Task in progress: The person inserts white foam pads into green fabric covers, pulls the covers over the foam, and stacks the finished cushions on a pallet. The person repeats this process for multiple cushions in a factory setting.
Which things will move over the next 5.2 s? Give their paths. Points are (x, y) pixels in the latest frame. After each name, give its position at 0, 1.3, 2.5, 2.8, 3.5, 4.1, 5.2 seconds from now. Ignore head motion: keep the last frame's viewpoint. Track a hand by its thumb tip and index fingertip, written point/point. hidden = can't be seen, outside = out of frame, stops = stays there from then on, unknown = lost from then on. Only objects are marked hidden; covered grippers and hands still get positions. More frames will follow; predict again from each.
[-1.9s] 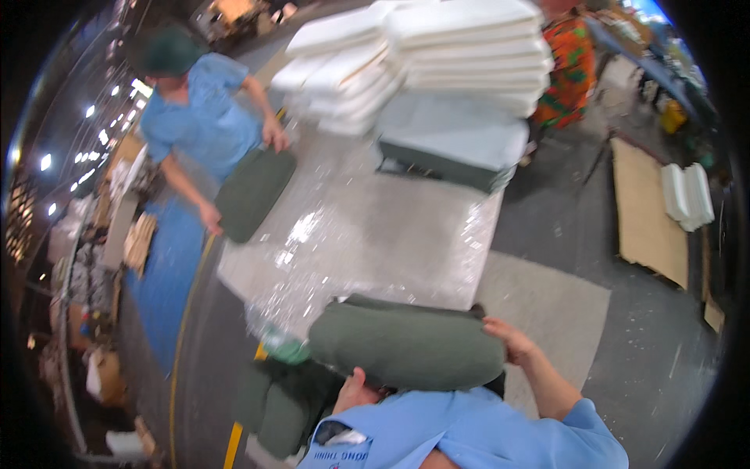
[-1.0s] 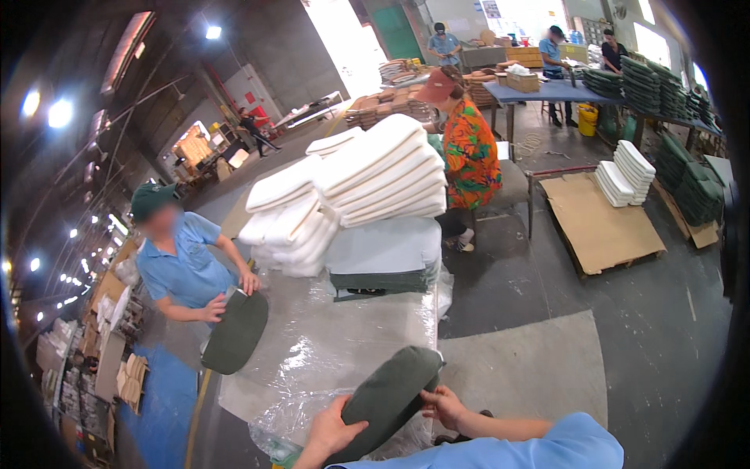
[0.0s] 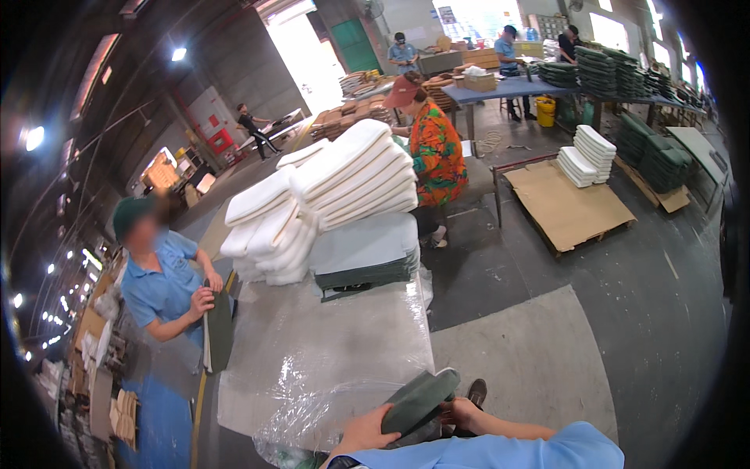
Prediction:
green fabric-covered cushion: (416, 403) (419, 403) (408, 412) (406, 411) (434, 436) (443, 453) (446, 448)
left hand: (397, 434)/(387, 406) (406, 433)/(404, 399) (456, 394)/(445, 387) (457, 396)/(447, 390) (479, 398)/(471, 403) (470, 396)/(465, 404) (465, 394)/(460, 402)
right hand: (436, 403)/(433, 405) (447, 391)/(444, 395) (453, 392)/(449, 392) (457, 391)/(446, 388) (483, 396)/(467, 397) (469, 410)/(459, 416) (471, 402)/(464, 407)

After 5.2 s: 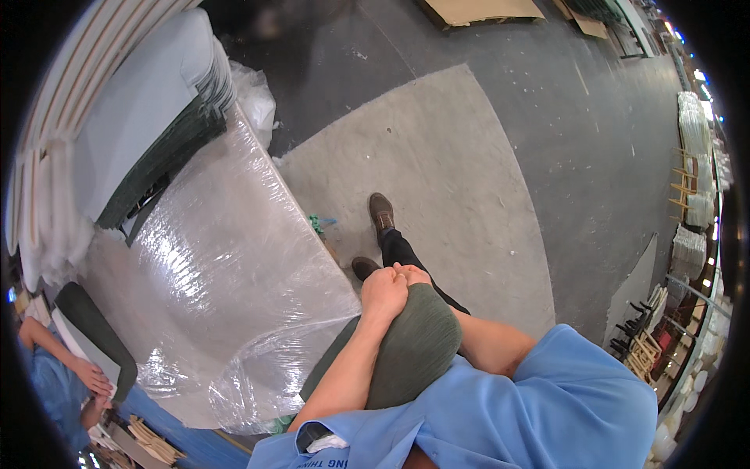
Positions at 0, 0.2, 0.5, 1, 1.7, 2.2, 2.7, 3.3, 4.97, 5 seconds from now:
green fabric-covered cushion: (408, 349) (401, 346) (402, 349) (383, 360) (363, 335) (348, 331) (355, 336) (354, 339) (315, 390) (312, 393)
left hand: (400, 275)/(396, 285) (398, 275)/(392, 288) (398, 272)/(392, 284) (353, 298)/(349, 290) (303, 333)/(298, 335) (307, 360)/(311, 355) (301, 360)/(310, 361) (312, 368)/(318, 365) (260, 407)/(260, 394) (255, 410)/(255, 396)
right hand: (400, 261)/(394, 270) (441, 256)/(431, 261) (439, 261)/(419, 273) (418, 243)/(406, 272) (348, 304)/(345, 263) (301, 272)/(307, 268) (309, 264)/(322, 262) (308, 261)/(321, 261) (361, 396)/(314, 390) (359, 396)/(314, 388)

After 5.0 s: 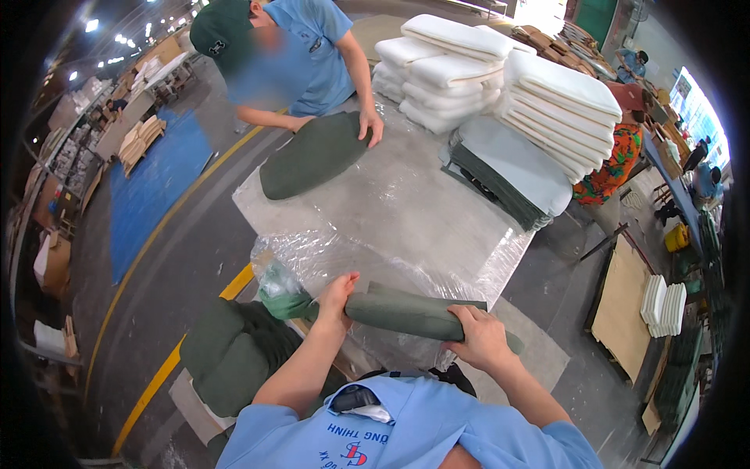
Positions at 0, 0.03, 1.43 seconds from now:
green fabric-covered cushion: (416, 317) (416, 314) (434, 327)
left hand: (346, 274)/(356, 275) (347, 270)/(357, 271) (423, 299)/(411, 295)
right hand: (447, 345)/(454, 310) (448, 342)/(456, 309) (494, 269)/(494, 260)

